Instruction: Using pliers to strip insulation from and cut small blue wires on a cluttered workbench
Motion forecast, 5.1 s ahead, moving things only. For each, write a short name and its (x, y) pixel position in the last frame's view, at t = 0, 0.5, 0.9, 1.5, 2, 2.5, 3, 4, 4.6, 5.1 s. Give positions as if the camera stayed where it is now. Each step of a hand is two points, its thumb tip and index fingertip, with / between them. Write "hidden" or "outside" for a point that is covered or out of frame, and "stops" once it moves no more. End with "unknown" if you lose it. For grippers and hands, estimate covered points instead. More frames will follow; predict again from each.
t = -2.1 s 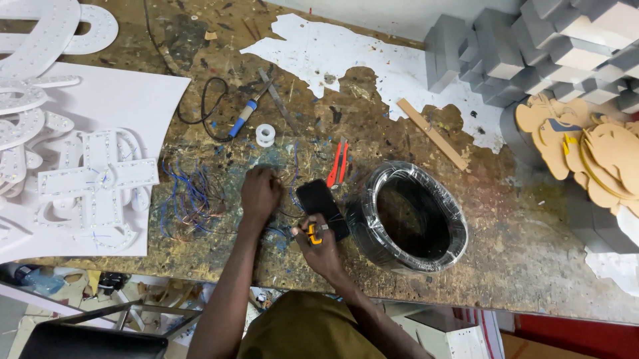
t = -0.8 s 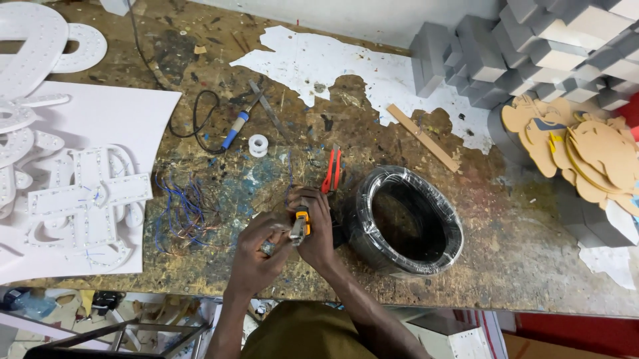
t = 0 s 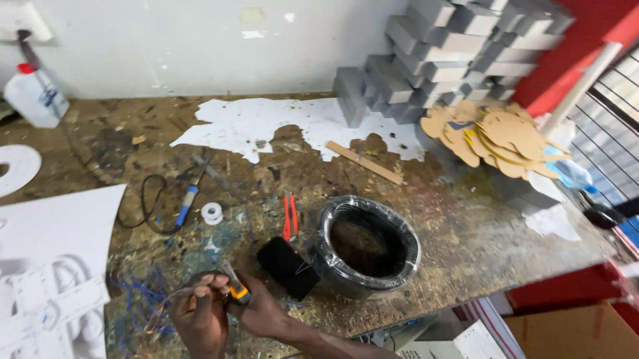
yellow-handled pliers: (238, 288) (260, 271) (272, 270) (253, 268) (245, 270) (236, 285) (254, 267) (300, 213) (279, 250) (261, 270)
short brown wire: (182, 292) (198, 271) (210, 254) (228, 277) (215, 282) (201, 288) hidden hidden hidden hidden
short brown wire: hidden hidden hidden hidden hidden hidden hidden hidden (246, 266) (233, 283)
left hand: (203, 286)/(210, 280) (233, 257)/(239, 258) (212, 262)/(219, 251) (208, 287)/(211, 290) (174, 297)/(181, 305) (193, 281)/(210, 289) (187, 252)/(210, 250) (230, 273)/(224, 269) (237, 283)/(239, 282) (234, 286)/(239, 274)
right hand: (228, 304)/(217, 284) (246, 281)/(253, 269) (258, 278)/(251, 272) (241, 289)/(226, 270) (227, 279)/(229, 270) (215, 302)/(202, 296) (236, 278)/(235, 279) (278, 222)/(290, 188) (258, 254)/(258, 255) (235, 286)/(236, 279)

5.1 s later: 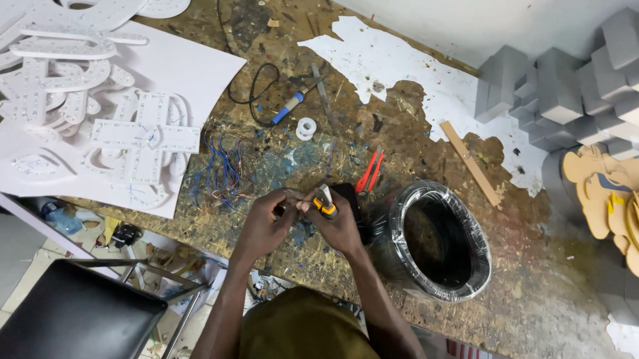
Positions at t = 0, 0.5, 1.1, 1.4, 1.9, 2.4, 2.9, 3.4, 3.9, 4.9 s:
yellow-handled pliers: (326, 204) (331, 199) (327, 205) (321, 205) (292, 212) (310, 202) (310, 224) (314, 208) (307, 204) (283, 193)
short brown wire: (296, 200) (316, 197) (287, 196) (273, 196) (250, 196) (261, 180) (272, 166) (294, 188) (279, 200) (288, 178)
left hand: (295, 204)/(304, 196) (316, 199)/(330, 199) (310, 214)/(324, 208) (301, 205)/(302, 202) (256, 194)/(266, 202) (201, 173)/(221, 178) (269, 177)/(275, 187) (269, 182)/(277, 192) (265, 189)/(269, 202) (259, 169)/(271, 175)
right hand: (297, 205)/(299, 199) (315, 196)/(320, 183) (319, 193)/(322, 187) (320, 203)/(322, 191) (273, 216)/(273, 203) (290, 202)/(301, 200) (309, 209)/(305, 205) (299, 229)/(296, 192) (296, 218)/(292, 196) (272, 199)/(266, 184)

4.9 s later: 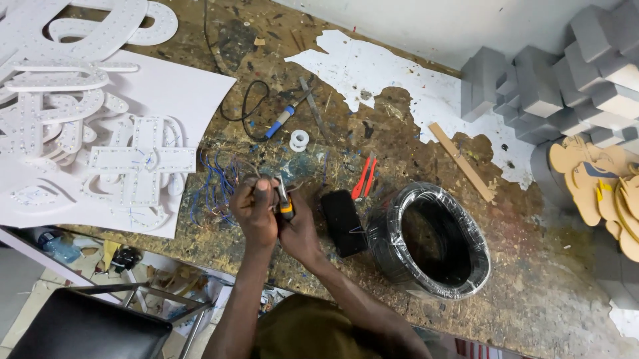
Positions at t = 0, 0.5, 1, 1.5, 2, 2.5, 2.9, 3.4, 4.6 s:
yellow-handled pliers: (286, 204) (322, 203) (363, 202) (358, 216) (336, 199) (329, 200) (331, 201) (328, 202) (328, 212)
short brown wire: (291, 189) (205, 167) hidden hidden hidden hidden hidden hidden hidden
short brown wire: hidden hidden hidden hidden (310, 175) (306, 194) (308, 198) (305, 199) hidden
left hand: (263, 182)/(274, 188) (214, 179)/(228, 183) (307, 175)/(306, 175) (321, 172)/(317, 177) (290, 191)/(301, 180) (284, 202)/(298, 196) (284, 204)/(300, 201) (284, 205)/(297, 201) (231, 183)/(249, 189)
right hand: (276, 211)/(269, 196) (306, 211)/(313, 199) (345, 205)/(352, 192) (342, 220)/(342, 207) (318, 205)/(317, 189) (312, 204)/(309, 191) (314, 201)/(313, 197) (311, 201)/(311, 196) (309, 208)/(321, 213)

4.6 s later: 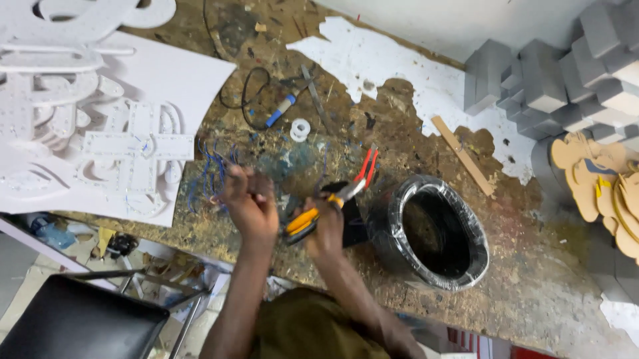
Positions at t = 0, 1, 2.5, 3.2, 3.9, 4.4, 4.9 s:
yellow-handled pliers: (327, 204) (312, 200) (263, 199) (343, 217) (355, 236) (364, 238) (368, 220)
short brown wire: hidden (289, 195) (269, 187) hidden hidden hidden hidden
short blue wire: (326, 157) (326, 157) (326, 157) (326, 157) (326, 157) (324, 148) (321, 136)
left hand: (229, 172)/(248, 179) (279, 203)/(282, 214) (224, 171)/(238, 186) (247, 161)/(242, 149) (283, 189)/(288, 174) (328, 151)/(324, 153) (322, 140)/(323, 134)
right hand: (308, 199)/(320, 204) (291, 209)/(290, 191) (250, 213)/(247, 205) (325, 215)/(333, 207) (341, 226)/(346, 220) (349, 227)/(356, 221) (345, 220)/(346, 206)

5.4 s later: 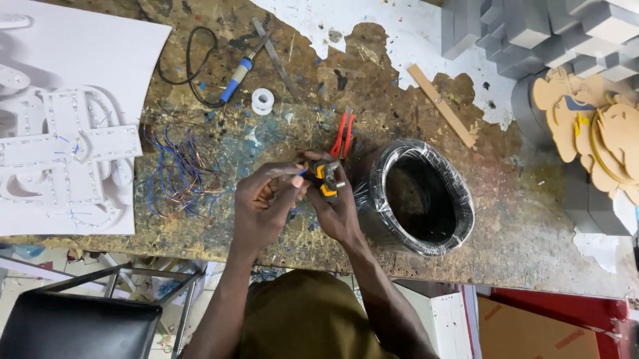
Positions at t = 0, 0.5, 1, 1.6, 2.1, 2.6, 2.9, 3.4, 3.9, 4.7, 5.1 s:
yellow-handled pliers: (327, 179) (327, 196) (315, 205) (300, 187) (291, 197) (293, 193) (284, 198) (255, 216) (243, 210) (306, 141) (321, 118)
short blue wire: (302, 173) hidden hidden (159, 156) (267, 179) (266, 192) (258, 195) (210, 174) (188, 161) (245, 162) hidden
left hand: (298, 182)/(302, 170) (313, 206)/(322, 206) (292, 205)/(303, 215) (180, 161)/(201, 178) (239, 189)/(250, 180) (237, 192)/(251, 189) (228, 196)/(243, 190) (223, 203)/(227, 201) (189, 182)/(202, 182) (227, 177)/(224, 172) (271, 115)/(263, 88)
right hand: (306, 185)/(306, 153) (309, 215)/(313, 173) (300, 207)/(310, 190) (281, 178)/(288, 180) (274, 215)/(270, 185) (278, 202)/(270, 184) (268, 205)/(265, 202) (240, 223)/(234, 225) (221, 214)/(228, 204) (302, 150)/(305, 129) (315, 126)/(326, 106)

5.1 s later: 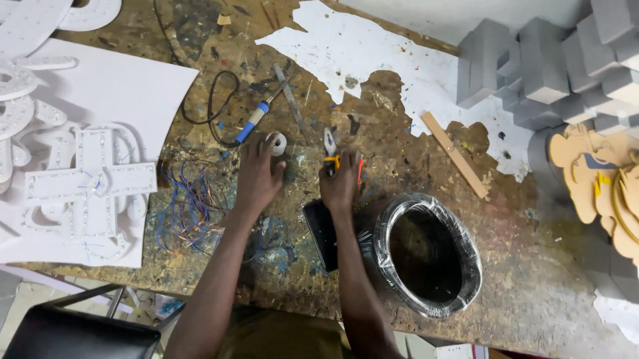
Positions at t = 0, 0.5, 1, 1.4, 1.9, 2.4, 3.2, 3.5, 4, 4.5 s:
yellow-handled pliers: (332, 161) (357, 149) stops
white spool of solder wire: (277, 144) (243, 162) (183, 165) (185, 185) (200, 157) (196, 165) (201, 146) (171, 133) (209, 169) (215, 191)
white cross-shaped LED panel: (95, 182) (95, 182) (95, 182) (95, 182) (95, 182) (95, 182) (95, 182) (95, 182) (113, 178) (103, 177)
left hand: (283, 160)/(277, 135) (247, 170)/(251, 145) (170, 181)/(160, 149) (167, 202)/(164, 172) (198, 168)/(192, 145) (179, 161)/(192, 165) (213, 145)/(199, 134) (177, 133)/(160, 120) (208, 169)/(202, 160) (210, 194)/(206, 170)
right hand: (326, 168)/(338, 149) (257, 172)/(252, 157) (221, 198)/(217, 200) (276, 205)/(275, 210) (245, 262)/(238, 263) (253, 270)/(240, 274) (296, 167)/(293, 165) (279, 155)/(276, 151) (287, 150)/(279, 145) (314, 157)/(310, 154)

